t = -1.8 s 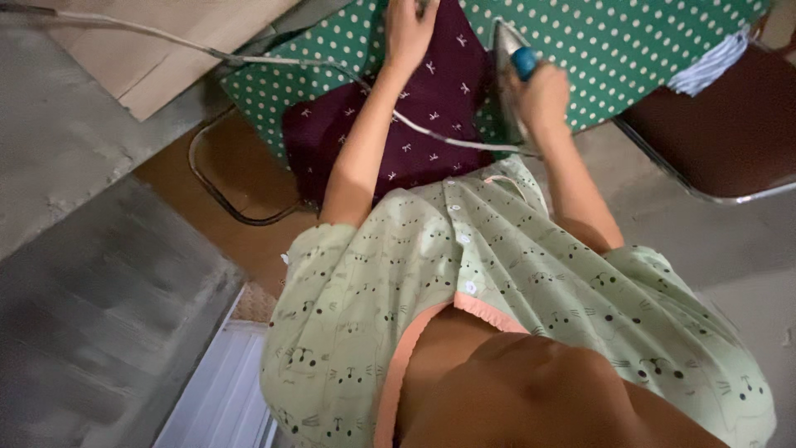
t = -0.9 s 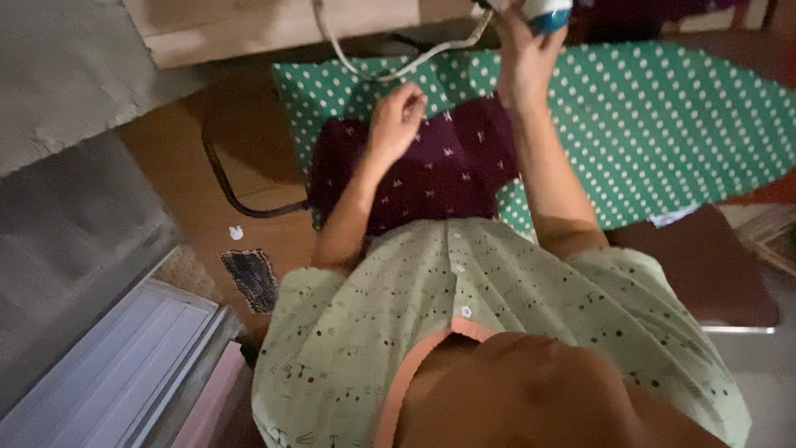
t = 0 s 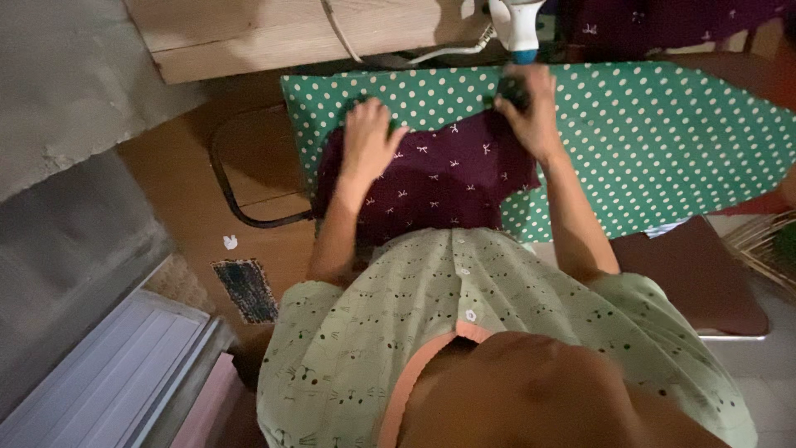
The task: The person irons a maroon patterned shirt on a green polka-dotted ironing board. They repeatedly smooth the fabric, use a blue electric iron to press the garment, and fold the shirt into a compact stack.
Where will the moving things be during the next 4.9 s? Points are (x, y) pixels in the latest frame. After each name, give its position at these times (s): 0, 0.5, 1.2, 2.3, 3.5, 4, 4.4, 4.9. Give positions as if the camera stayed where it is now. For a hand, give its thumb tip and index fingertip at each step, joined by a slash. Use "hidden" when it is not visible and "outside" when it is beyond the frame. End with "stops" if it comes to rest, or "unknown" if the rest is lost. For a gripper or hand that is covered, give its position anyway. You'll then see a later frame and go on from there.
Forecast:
maroon patterned shirt: (425, 177) (414, 201) (413, 262) (411, 139) (461, 186) (460, 176) stops
left hand: (406, 130)/(388, 111) (363, 182)/(357, 172) (341, 289)/(338, 279) (534, 194)/(531, 182) (473, 106)/(467, 108) (477, 89)/(469, 84) (452, 72)/(448, 58) (453, 65)/(445, 39)
right hand: (494, 104)/(516, 65) (526, 146)/(525, 135) (498, 236)/(494, 229) unknown

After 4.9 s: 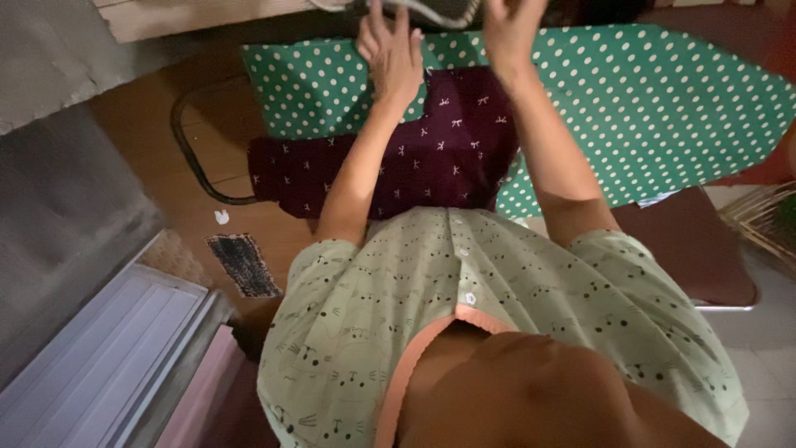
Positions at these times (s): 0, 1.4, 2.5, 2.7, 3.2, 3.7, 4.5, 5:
blue and white electric iron: hidden (510, 102) (514, 115) (494, 104) (546, 127) outside hidden hidden
left hand: (414, 31)/(404, 2) (427, 66)/(423, 64) (413, 101)/(420, 113) (390, 106)/(412, 127) (430, 130)/(441, 141) (348, 18)/(356, 24) (454, 96)/(455, 94) (482, 190)/(499, 174)
right hand: outside (487, 118)/(512, 105) (492, 136)/(509, 115) (473, 128)/(493, 110) (527, 154)/(550, 139) outside (511, 12)/outside (549, 189)/(548, 183)

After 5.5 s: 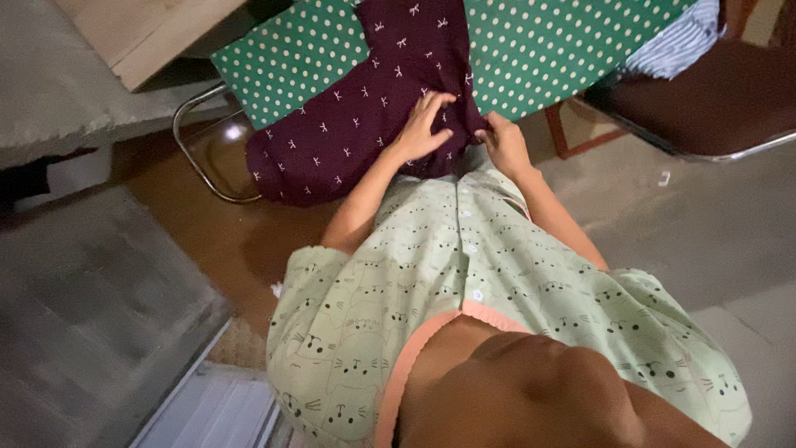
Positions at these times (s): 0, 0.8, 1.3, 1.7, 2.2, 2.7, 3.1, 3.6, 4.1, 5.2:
maroon patterned shirt: (379, 112) (422, 107) (418, 123) (426, 122) (447, 118) (439, 93) (416, 98) (400, 97) (388, 116) (388, 89)
left hand: (451, 135)/(452, 100) (401, 113)/(392, 93) (343, 134)/(323, 126) (327, 151)/(321, 139) (399, 89)/(399, 72) (305, 117)/(302, 109) (276, 112)/(271, 102) (268, 121)/(262, 108) (291, 155)/(255, 140) (279, 72)/(287, 76)
right hand: (475, 132)/(484, 122) (453, 149)/(462, 127) (503, 29)/(503, 35) outside (455, 38)/(457, 34) outside outside outside (489, 50)/outside outside

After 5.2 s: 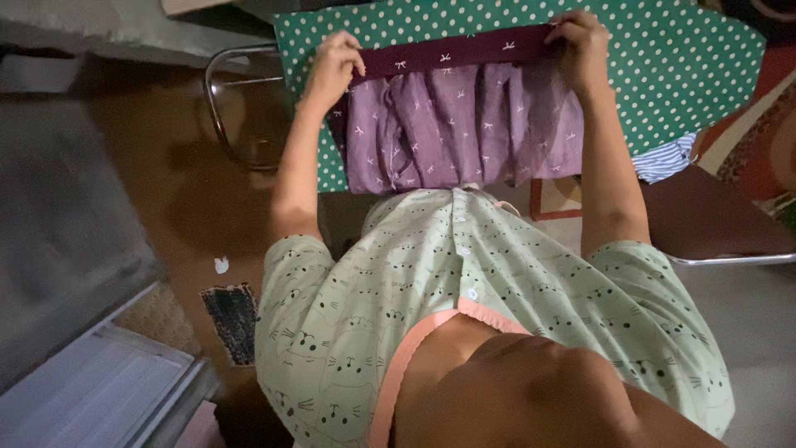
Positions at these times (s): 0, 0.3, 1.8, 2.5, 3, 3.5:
blue and white electric iron: hidden hidden (528, 4) (505, 33) (496, 39) (459, 46)
right hand: (562, 40)/(551, 37) (548, 43)/(538, 39) outside (502, 46)/(521, 15) (481, 68)/(494, 38) (443, 72)/(454, 41)

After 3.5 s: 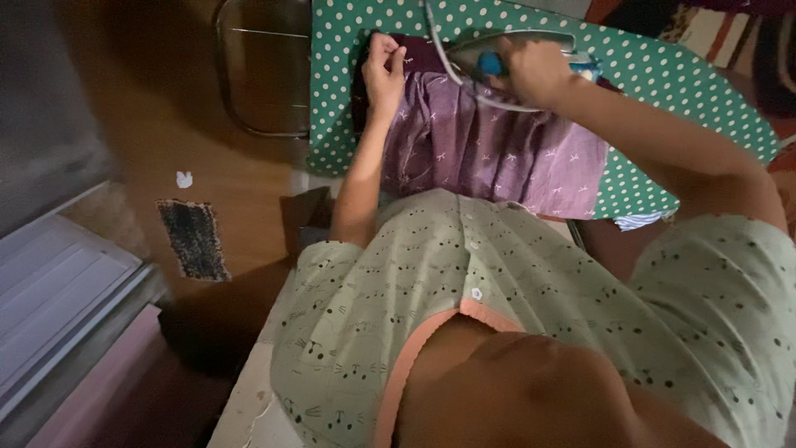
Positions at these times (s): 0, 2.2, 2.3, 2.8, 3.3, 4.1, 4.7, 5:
maroon patterned shirt: (485, 131) (492, 116) (492, 116) (492, 128) (492, 124) (494, 140) (499, 161) (499, 160)
left hand: (401, 46)/(392, 47) (466, 71)/(467, 47) (466, 56)/(470, 43) (427, 80)/(427, 56) (421, 33)/(402, 1) (379, 120)/(384, 98) (501, 160)/(509, 131) (500, 172)/(495, 127)

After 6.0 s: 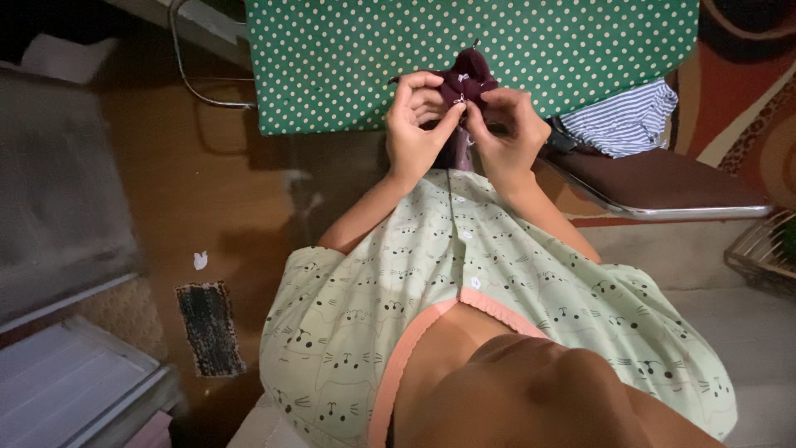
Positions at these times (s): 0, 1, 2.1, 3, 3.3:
maroon patterned shirt: (463, 97) (463, 103) (458, 131) (463, 119) (455, 118)
left hand: (459, 106)/(439, 81) (436, 106)/(431, 88) (430, 151)/(446, 124) (430, 121)/(427, 106) (401, 107)/(406, 97)
right hand: (471, 104)/(489, 97) (477, 101)/(490, 84) (520, 57)/(484, 82) (484, 86)/(477, 84) (513, 90)/(510, 88)

